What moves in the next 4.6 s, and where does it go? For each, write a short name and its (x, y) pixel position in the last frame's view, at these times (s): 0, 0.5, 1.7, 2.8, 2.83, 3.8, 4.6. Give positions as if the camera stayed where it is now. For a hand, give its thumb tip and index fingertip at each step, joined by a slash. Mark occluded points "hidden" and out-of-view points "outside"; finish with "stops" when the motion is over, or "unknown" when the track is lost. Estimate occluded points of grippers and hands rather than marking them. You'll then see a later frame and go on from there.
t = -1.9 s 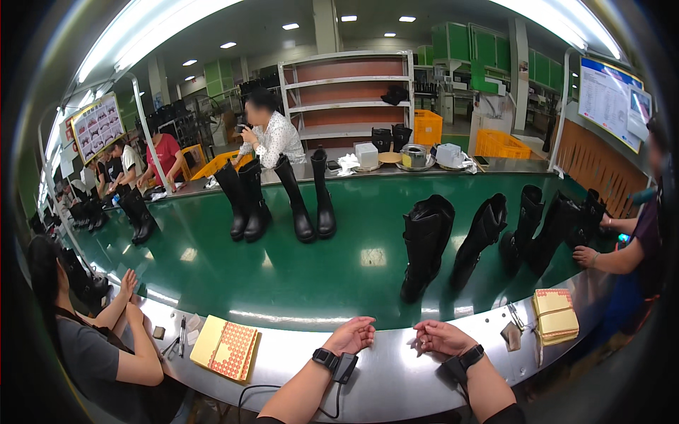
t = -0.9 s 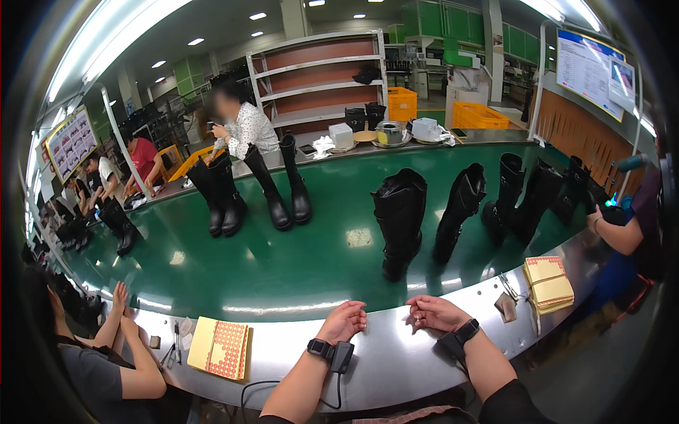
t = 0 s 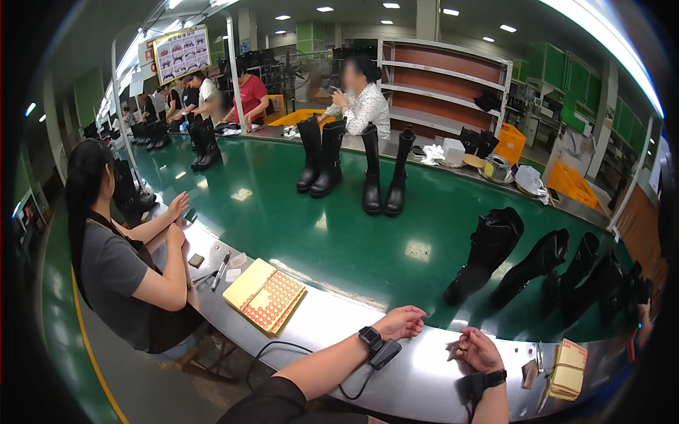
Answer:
left hand: (420, 313)/(423, 315) (425, 314)/(427, 315) (421, 314)/(424, 316) (419, 304)/(420, 318) (419, 304)/(419, 318) (420, 307)/(418, 317) (428, 288)/(427, 283)

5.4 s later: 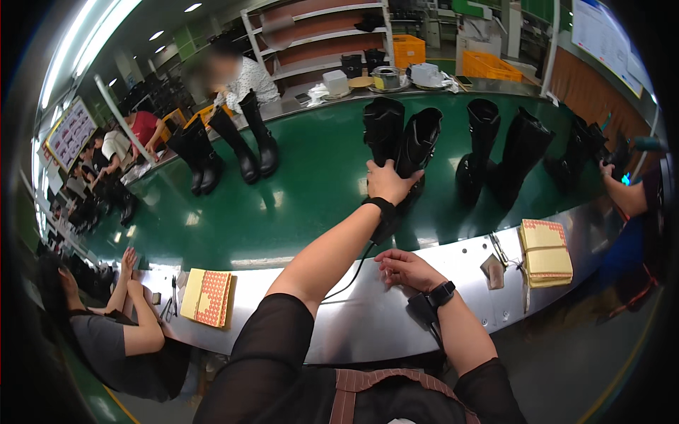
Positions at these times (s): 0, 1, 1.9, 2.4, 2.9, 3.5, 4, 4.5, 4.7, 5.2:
tall black boot: (383, 143) (208, 172) (266, 153) stops
tall black boot: (416, 154) (243, 188) (144, 268) stops
tall black boot: (477, 148) (477, 148) (477, 148) (494, 135) (456, 169) (327, 278) (302, 286) (315, 307) (317, 332) (308, 281)
tall black boot: (518, 157) (518, 157) (518, 157) (521, 170) (482, 163) (418, 248) (475, 245) (447, 263) stops
left hand: (420, 178)/(394, 168) (243, 195)/(232, 197) (494, 153)/(503, 107) (544, 164)/(530, 128) (475, 126)/(465, 114) (332, 324)/(303, 257) (272, 348)/(280, 322) (272, 377)/(290, 368) (247, 404)/(266, 401) (255, 331)/(267, 317)
right hand: (386, 261)/(379, 261) (391, 257)/(382, 259) (379, 261)/(371, 263) (375, 262)/(370, 266) (410, 254)/(415, 247) (402, 300)/(414, 266) (463, 266)/(476, 255) (358, 304)/(370, 273) (364, 278)/(363, 271) (356, 267)/(365, 275)

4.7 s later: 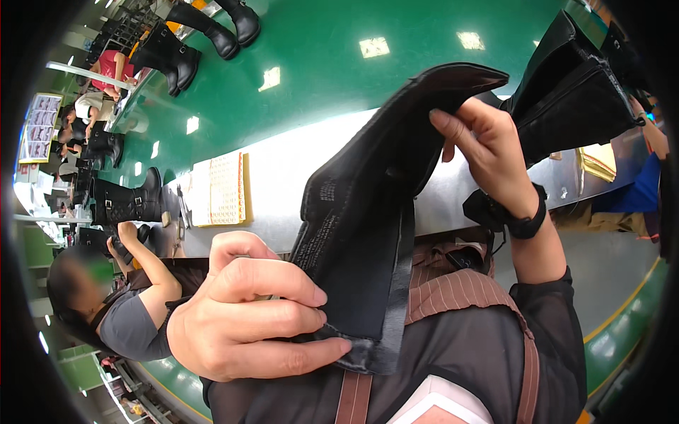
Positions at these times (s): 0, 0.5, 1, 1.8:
tall black boot: (371, 207) (343, 130) (351, 162) (318, 113)
left hand: (297, 354)/(326, 346) (283, 231)/(301, 200) (320, 322)/(351, 282) (386, 206)/(374, 175)
right hand: (432, 118)/(425, 110) (417, 103)/(426, 115) (432, 103)/(435, 126) (405, 182)/(405, 176)

